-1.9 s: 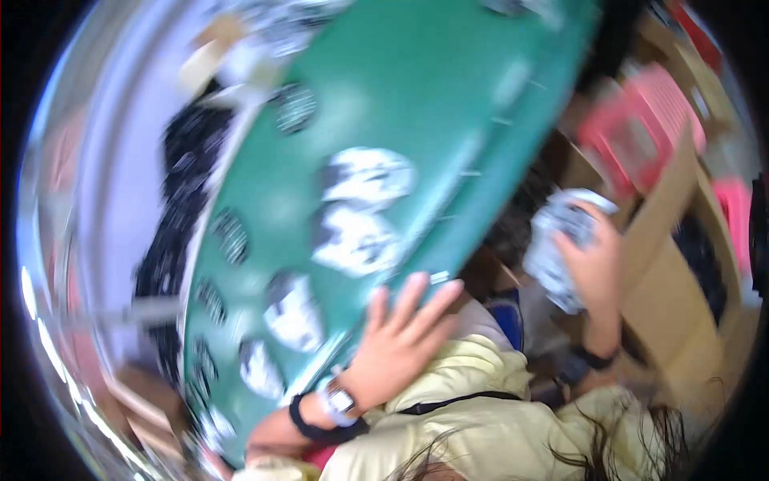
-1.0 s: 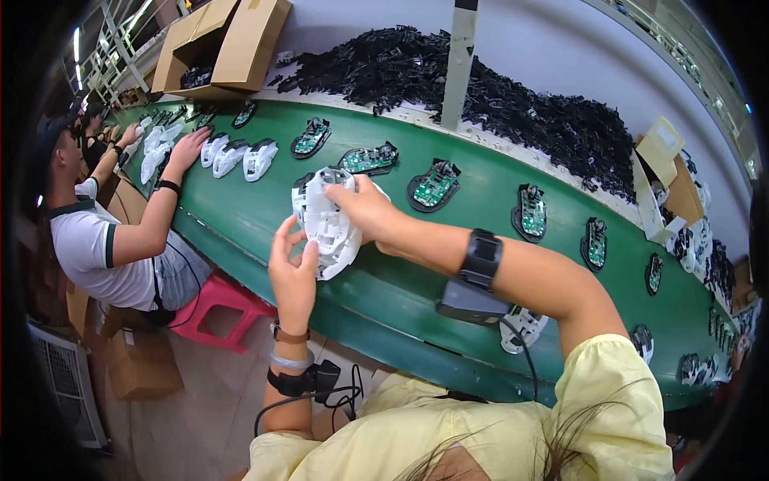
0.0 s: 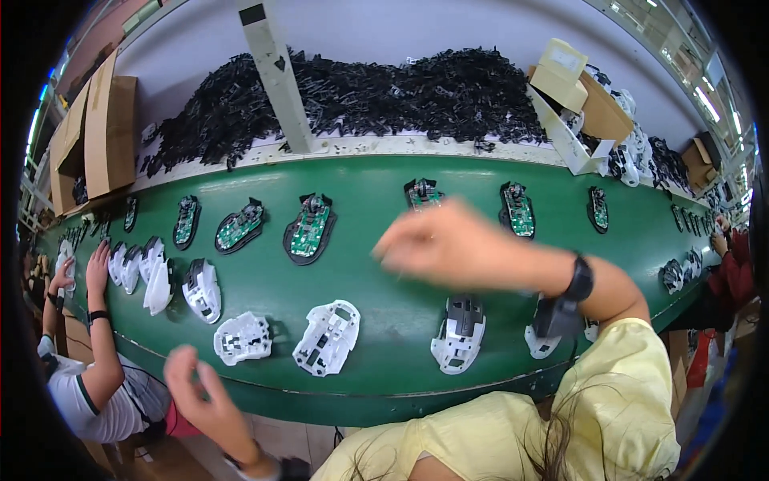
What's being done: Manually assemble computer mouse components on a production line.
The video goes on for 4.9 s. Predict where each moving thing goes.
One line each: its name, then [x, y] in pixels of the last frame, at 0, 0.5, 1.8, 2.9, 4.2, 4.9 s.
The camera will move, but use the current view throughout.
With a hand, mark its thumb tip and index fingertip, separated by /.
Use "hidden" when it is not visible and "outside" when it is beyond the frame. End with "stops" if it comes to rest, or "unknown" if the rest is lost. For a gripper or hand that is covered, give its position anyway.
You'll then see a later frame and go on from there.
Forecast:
white and black mouse top shell: [327, 337] [319, 325] [302, 263] [286, 278] [281, 280] [365, 356]
left hand: [203, 358]/[185, 338] [314, 334]/[302, 318] [321, 280]/[312, 229] [321, 290]/[308, 247] [335, 307]/[303, 255] [368, 382]/[383, 321]
right hand: [405, 242]/[391, 227] [489, 151]/[480, 146] [344, 262]/[337, 246] [330, 292]/[317, 271] [338, 285]/[313, 266] [431, 225]/[432, 196]

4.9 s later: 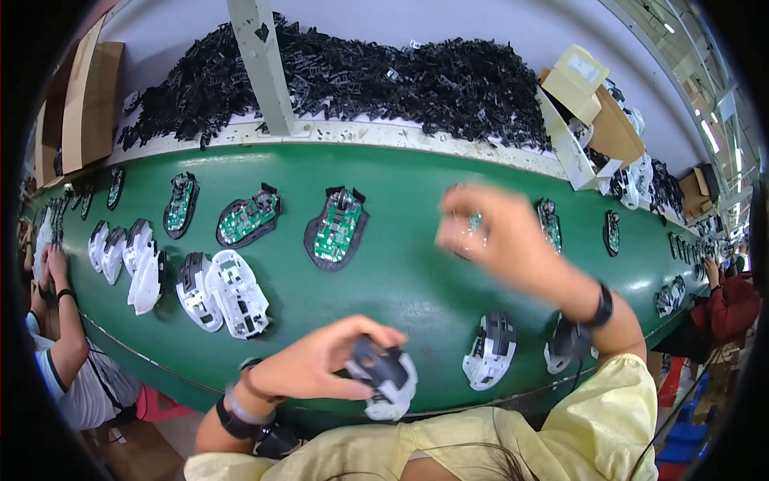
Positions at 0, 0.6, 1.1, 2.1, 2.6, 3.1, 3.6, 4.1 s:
white and black mouse top shell: [383, 376] [406, 384] stops
white and black mouse top shell: [238, 293] [251, 297] [312, 298] [306, 292] [290, 298] [266, 281] [276, 274] [259, 283]
small black plastic button piece: hidden [486, 146] [312, 300] [312, 287] [296, 295] [269, 281] hidden hidden
left hand: [378, 395]/[394, 333] [240, 279]/[252, 240] [295, 279]/[301, 263] [305, 307]/[303, 254] [291, 306]/[292, 266] [285, 327]/[288, 247] [298, 305]/[273, 243] [297, 309]/[260, 256]
right hand: [449, 236]/[451, 204] [491, 156]/[482, 137] [338, 311]/[329, 294] [341, 291]/[346, 246] [318, 309]/[294, 260] [310, 310]/[283, 292] [359, 104]/[342, 96] [300, 310]/[281, 296]

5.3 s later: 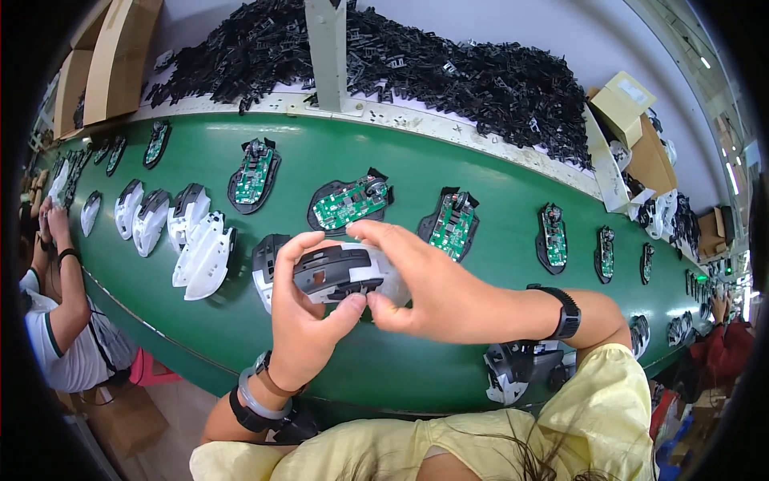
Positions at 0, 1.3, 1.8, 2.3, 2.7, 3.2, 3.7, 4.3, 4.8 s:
white and black mouse top shell: [346, 273] [440, 379] stops
white and black mouse top shell: [270, 269] [336, 264] [320, 272] [334, 285] [332, 288] [303, 299] [324, 265] [310, 252] [324, 258]
small black plastic button piece: hidden [342, 275] [312, 274] [334, 280] [331, 280] hidden hidden hidden hidden
left hand: [362, 300]/[319, 230] [300, 273]/[329, 217] [323, 287]/[314, 228] [323, 296]/[321, 246] [321, 302]/[322, 247] [330, 307]/[333, 262] [322, 333]/[331, 243] [318, 287]/[288, 228] [331, 298]/[303, 225]
right hand: [374, 300]/[357, 232] [367, 280]/[355, 257] [360, 286]/[343, 278] [358, 302]/[350, 246] [353, 295]/[346, 247] [350, 328]/[317, 311] [410, 103]/[393, 91] [429, 100]/[420, 96] [419, 114]/[412, 97]

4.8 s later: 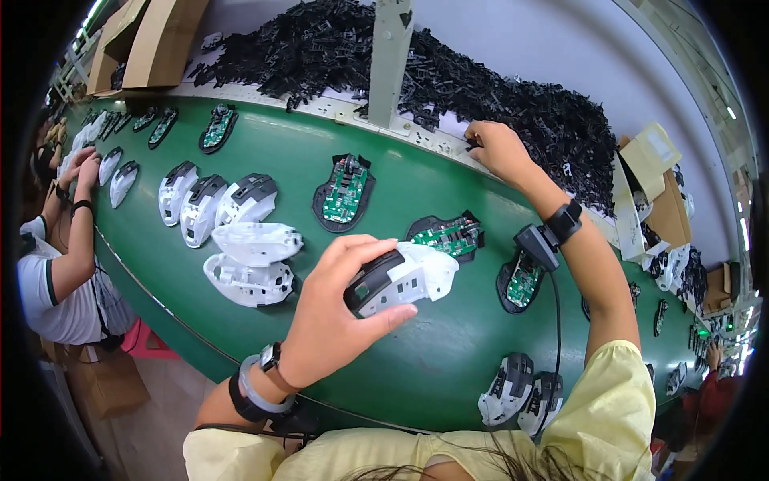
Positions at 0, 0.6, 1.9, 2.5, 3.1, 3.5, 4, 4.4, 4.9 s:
white and black mouse top shell: [401, 277] [365, 270] [444, 368] stops
white and black mouse top shell: [256, 242] [256, 242] [256, 242] [316, 264] [352, 281] [347, 291] [331, 304] [336, 314] [340, 255]
small black plastic button piece: [472, 142] [377, 283] hidden hidden hidden hidden hidden hidden hidden
small black plastic button piece: hidden hidden hidden [422, 271] [369, 280] [357, 289] hidden hidden hidden
left hand: [406, 313]/[391, 246] [389, 304]/[376, 246] [282, 259]/[258, 218] [313, 250]/[312, 214] [356, 296]/[359, 234] [353, 312]/[358, 250] [347, 319]/[365, 273] [352, 335]/[372, 269] [345, 302]/[336, 222]
right hand: [476, 150]/[471, 133] [401, 279]/[406, 268] [509, 163]/[519, 164] [454, 274]/[458, 258] [396, 296]/[398, 284] [392, 303]/[393, 288] [381, 324]/[363, 305] [387, 321]/[372, 303] [466, 136]/[454, 126]

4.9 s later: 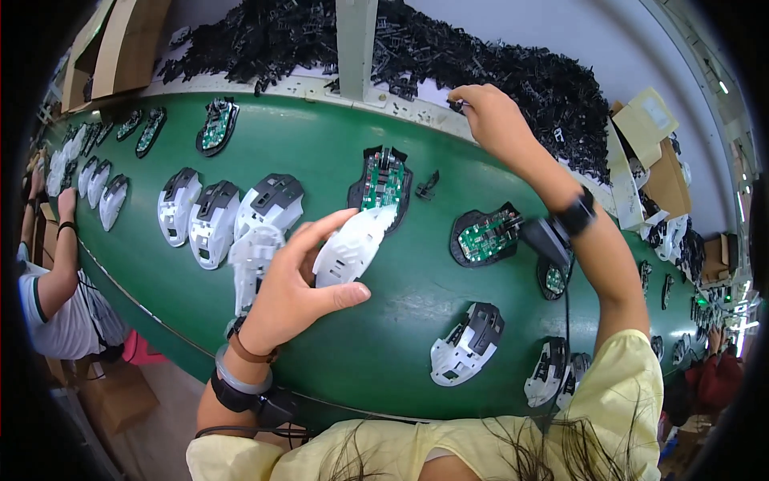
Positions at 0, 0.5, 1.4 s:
white and black mouse top shell: [353, 247] [347, 250] [331, 254]
small black plastic button piece: [457, 105] [442, 162] [342, 265]
left hand: [364, 293]/[344, 212] [359, 281]/[337, 211] [354, 290]/[309, 212]
right hand: [465, 113]/[452, 102] [457, 169]/[428, 150] [356, 280]/[345, 220]

